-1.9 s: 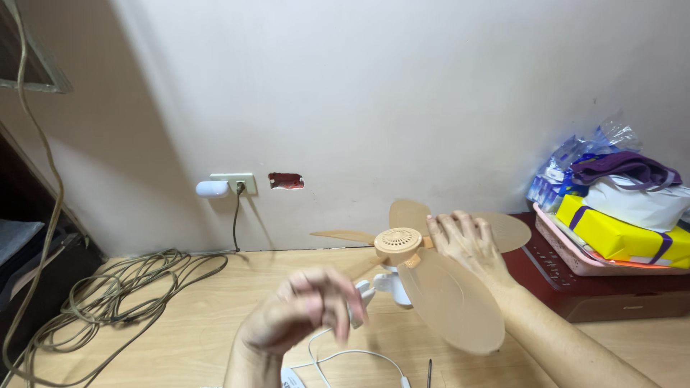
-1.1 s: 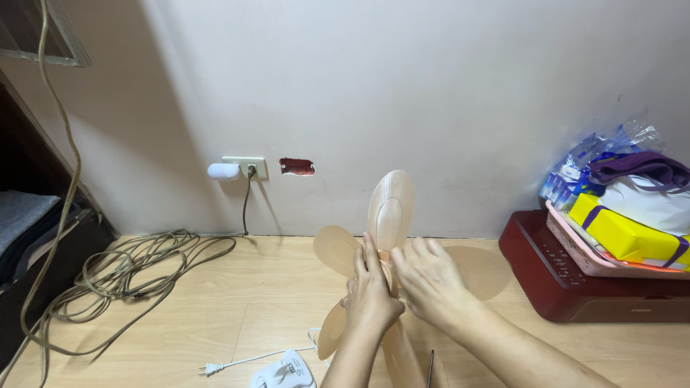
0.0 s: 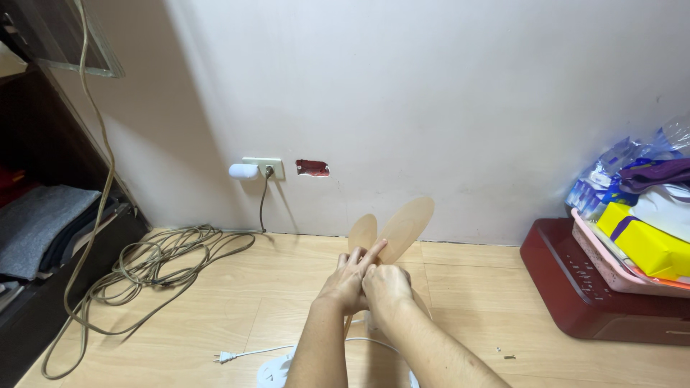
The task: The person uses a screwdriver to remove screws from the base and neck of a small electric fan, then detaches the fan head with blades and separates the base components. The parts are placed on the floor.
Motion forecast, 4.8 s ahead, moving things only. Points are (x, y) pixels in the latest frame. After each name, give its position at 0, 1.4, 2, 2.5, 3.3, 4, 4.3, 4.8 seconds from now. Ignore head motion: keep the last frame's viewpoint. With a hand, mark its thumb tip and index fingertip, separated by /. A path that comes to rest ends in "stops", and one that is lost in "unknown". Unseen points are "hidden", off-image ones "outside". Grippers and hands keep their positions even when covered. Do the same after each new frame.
white and tan fan motor head: (367, 289) (348, 286) (350, 301) (357, 279) (347, 280) (368, 282) stops
translucent tan fan blade: (420, 305) (436, 344) stops
translucent tan fan blade: (406, 228) (333, 229) (368, 253) (435, 286) (408, 290) (426, 295) (425, 297) (428, 301)
translucent tan fan blade: (362, 234) (309, 258) (327, 253) (368, 231) (400, 229) (421, 235) (423, 235) (426, 241)
translucent tan fan blade: hidden hidden (293, 309) (307, 252) (343, 228) (367, 234) (371, 235) (374, 239)
translucent tan fan blade: hidden (337, 358) (308, 338) (284, 322) (289, 270) (315, 274) (318, 277) (318, 279)
white fan neck arm: hidden hidden (368, 290) (372, 298) (346, 321) (368, 321) stops
left hand: (372, 309)/(384, 240) (348, 303)/(314, 245) (343, 316)/(335, 272) (344, 305)/(361, 263) (353, 278)/(357, 248) (376, 288)/(376, 254) (378, 288)/(379, 257) (378, 298)/(381, 261)
right hand: (381, 316)/(384, 291) (446, 328)/(451, 313) (446, 314)/(455, 297) (378, 308)/(380, 275) (350, 299)/(362, 277) (372, 300)/(383, 281) (379, 303)/(387, 290) (375, 305)/(386, 284)

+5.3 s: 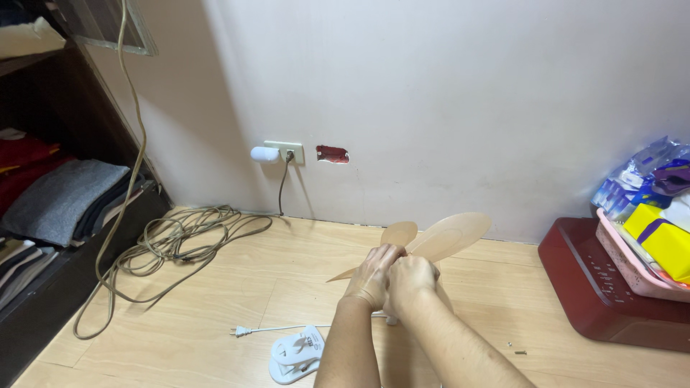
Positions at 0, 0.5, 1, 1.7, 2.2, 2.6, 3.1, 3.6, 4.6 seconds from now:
white and tan fan motor head: (391, 282) (397, 265) (389, 245) (394, 272) (381, 252) (400, 231) (400, 238) (371, 239) (361, 245)
translucent tan fan blade: (443, 299) (483, 289) (486, 269) (488, 311) (414, 240) (454, 304) (447, 311) (425, 324) (392, 338)
translucent tan fan blade: (450, 236) (426, 222) (415, 198) (431, 240) (405, 258) (386, 272) (344, 312) (325, 315) (320, 307)
translucent tan fan blade: (399, 235) (365, 230) (345, 210) (367, 235) (367, 218) (366, 205) (340, 223) (326, 227) (326, 225)
translucent tan fan blade: (344, 276) (325, 284) (316, 280) (320, 282) (328, 204) (413, 162) (405, 184) (393, 190) (393, 202)
white fan neck arm: (375, 308) (360, 302) (344, 297) hidden hidden (338, 277) (342, 271) (322, 282) (311, 278)
left hand: (394, 282)/(403, 255) (394, 287)/(394, 241) (393, 268)/(399, 225) (395, 304)/(405, 260) (369, 251)/(370, 223) (389, 261)/(374, 261) (389, 255)/(388, 230) (407, 244)/(393, 251) (389, 246)/(371, 255)
right hand: (398, 310)/(411, 287) (410, 301)/(420, 267) (414, 267)/(415, 250) (404, 297)/(420, 286) (406, 254)/(418, 247) (417, 252)/(411, 259) (436, 235)/(400, 277) (402, 286)/(382, 291) (370, 299)/(363, 297)

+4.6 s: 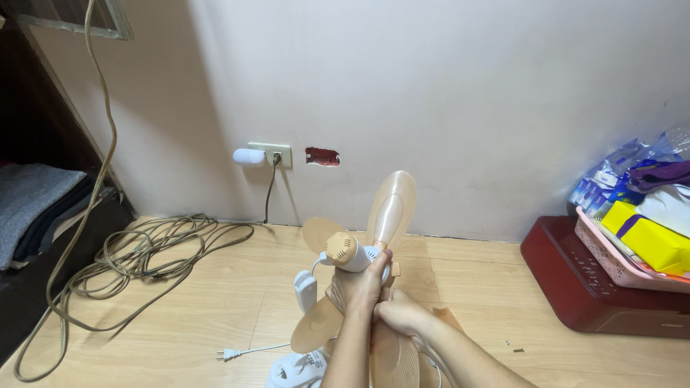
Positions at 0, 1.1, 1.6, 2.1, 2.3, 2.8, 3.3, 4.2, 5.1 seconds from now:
white and tan fan motor head: (359, 257) (342, 287) (371, 288) (340, 247) (332, 251) (317, 262) (283, 271) (349, 257) (327, 253)
translucent tan fan blade: (394, 354) (466, 352) stops
translucent tan fan blade: (317, 325) (292, 313) (312, 247) (350, 208) (342, 210) (340, 234) (309, 235) (408, 251) (399, 236)
translucent tan fan blade: (321, 235) (342, 239) (395, 231) (412, 244) (403, 248) (392, 256) (360, 261) (405, 339) (383, 330)
translucent tan fan blade: (391, 210) (404, 242) (461, 298) (393, 338) (385, 339) (362, 349) (425, 341) (421, 362) (421, 362)
white fan neck arm: (306, 293) (272, 299) (307, 224) (321, 240) (312, 242) (315, 242) (239, 297) (368, 247) (339, 237)
left hand: (391, 257)/(368, 266) (376, 288)/(359, 278) (382, 324)/(381, 274) (375, 256)/(336, 247) (363, 258)/(325, 250) (343, 263)/(327, 270) (311, 267)/(301, 274) (370, 264)/(338, 234) (359, 257)/(349, 263)
right hand: (370, 314)/(363, 312) (464, 313)/(491, 298) (396, 318)/(399, 306) (356, 296)/(368, 294) (345, 289)/(342, 284) (335, 309)/(345, 303) (421, 298)/(430, 295) (363, 296)/(363, 296) (354, 292)/(363, 285)

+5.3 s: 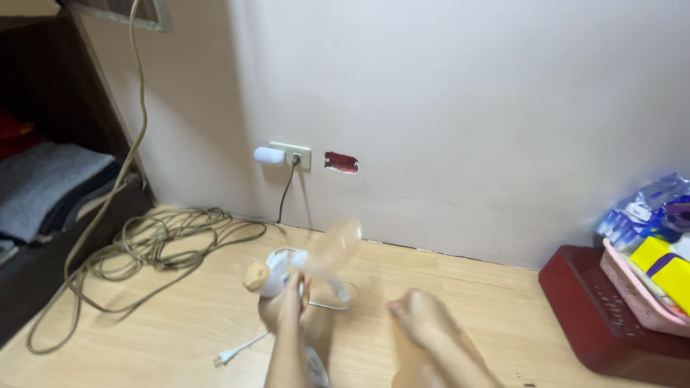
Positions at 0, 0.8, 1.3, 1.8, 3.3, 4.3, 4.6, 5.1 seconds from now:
white and tan fan motor head: (272, 279) (375, 276) (396, 265) (383, 265) (417, 276) outside (671, 307) outside
translucent tan fan blade: (333, 248) (428, 327) (421, 359) (416, 356) (454, 378) stops
translucent tan fan blade: (415, 361) (394, 387) stops
white fan neck arm: (336, 287) hidden hidden hidden (415, 340) (502, 363) (534, 371) (612, 381)
left hand: (319, 274)/(302, 287) (381, 292)/(358, 281) (400, 280)/(360, 262) (389, 278)/(358, 270) (380, 297)/(349, 267) (519, 337)/(489, 274) (513, 326)/(457, 269) (433, 291)/(447, 279)
right hand: (393, 305)/(410, 313) (464, 285)/(458, 283) (390, 308)/(394, 311) (376, 305)/(384, 320) (465, 301)/(472, 289) (507, 310)/(476, 290) (496, 311)/(489, 274) (499, 305)/(530, 265)

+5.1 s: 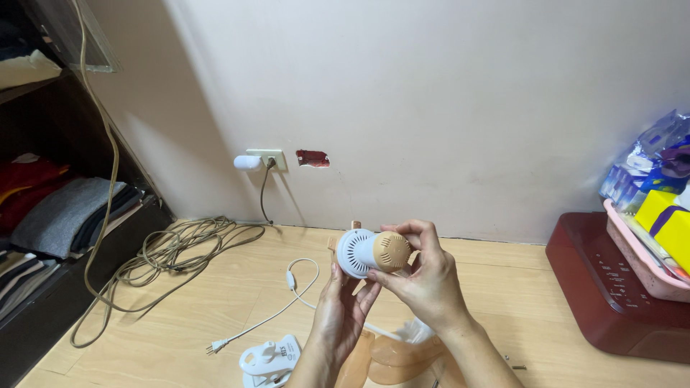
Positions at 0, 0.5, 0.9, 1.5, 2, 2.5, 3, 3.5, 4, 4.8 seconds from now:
white and tan fan motor head: (371, 252) (390, 245) (402, 162) (390, 302) (382, 302) (370, 278) stops
white fan clamp base: (271, 361) (271, 361) (271, 361) (302, 374) outside outside outside (320, 349) (333, 324) (314, 299)
yellow and black screwdriver: outside outside outside outside outside outside outside (426, 380) (408, 314) (347, 348)
white fan neck arm: (414, 332) (411, 352) (365, 280) (358, 345) (352, 344) (366, 330) stops
left hand: (331, 264)/(356, 253) (350, 258)/(343, 237) (284, 339)/(276, 328) (290, 380)/(288, 382) outside/(300, 385) outside outside (316, 361)/(310, 342) (333, 334)/(332, 304) (299, 287)/(311, 282)
right hand: (368, 271)/(398, 228) (399, 263)/(406, 240) (398, 199)/(415, 181) (387, 305)/(388, 310) (373, 304)/(382, 309) (442, 349)/(441, 353) outside (421, 356)/(427, 372) (380, 311)/(384, 301) (358, 279)/(337, 299)

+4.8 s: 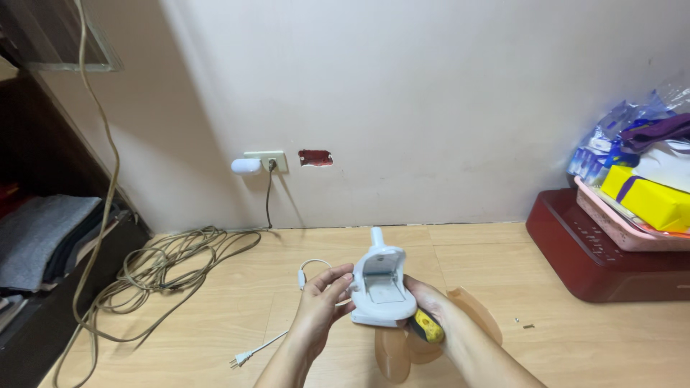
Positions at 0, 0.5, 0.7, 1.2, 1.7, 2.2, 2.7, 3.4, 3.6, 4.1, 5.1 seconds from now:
white fan clamp base: (381, 282) (375, 284) (374, 281) (382, 300) (390, 306) (363, 300) (324, 283) (325, 281) (324, 268) (328, 267) (331, 264)
yellow and black screwdriver: (423, 321) (421, 323) (423, 321) (421, 333) (429, 340) (405, 314) (391, 296) (373, 338) (383, 344) (384, 343) (384, 337)
left hand: (347, 277)/(354, 271) (347, 273)/(346, 271) (355, 273)/(346, 248) (361, 304)/(370, 281) (386, 314)/(374, 311) (354, 291)/(354, 245) (296, 257)/(317, 258) (303, 259)/(316, 254) (306, 253)/(320, 236) (309, 250)/(323, 240) (301, 243)/(327, 241)
right hand: (394, 264)/(376, 285) (392, 274)/(381, 289) (395, 277)/(387, 291) (385, 269)/(367, 279) (392, 277)/(377, 285) (378, 270)/(368, 287) (377, 297)/(374, 274) (364, 350)/(359, 326) (379, 349)/(377, 342) (382, 344)/(379, 340) (387, 348)/(384, 337)

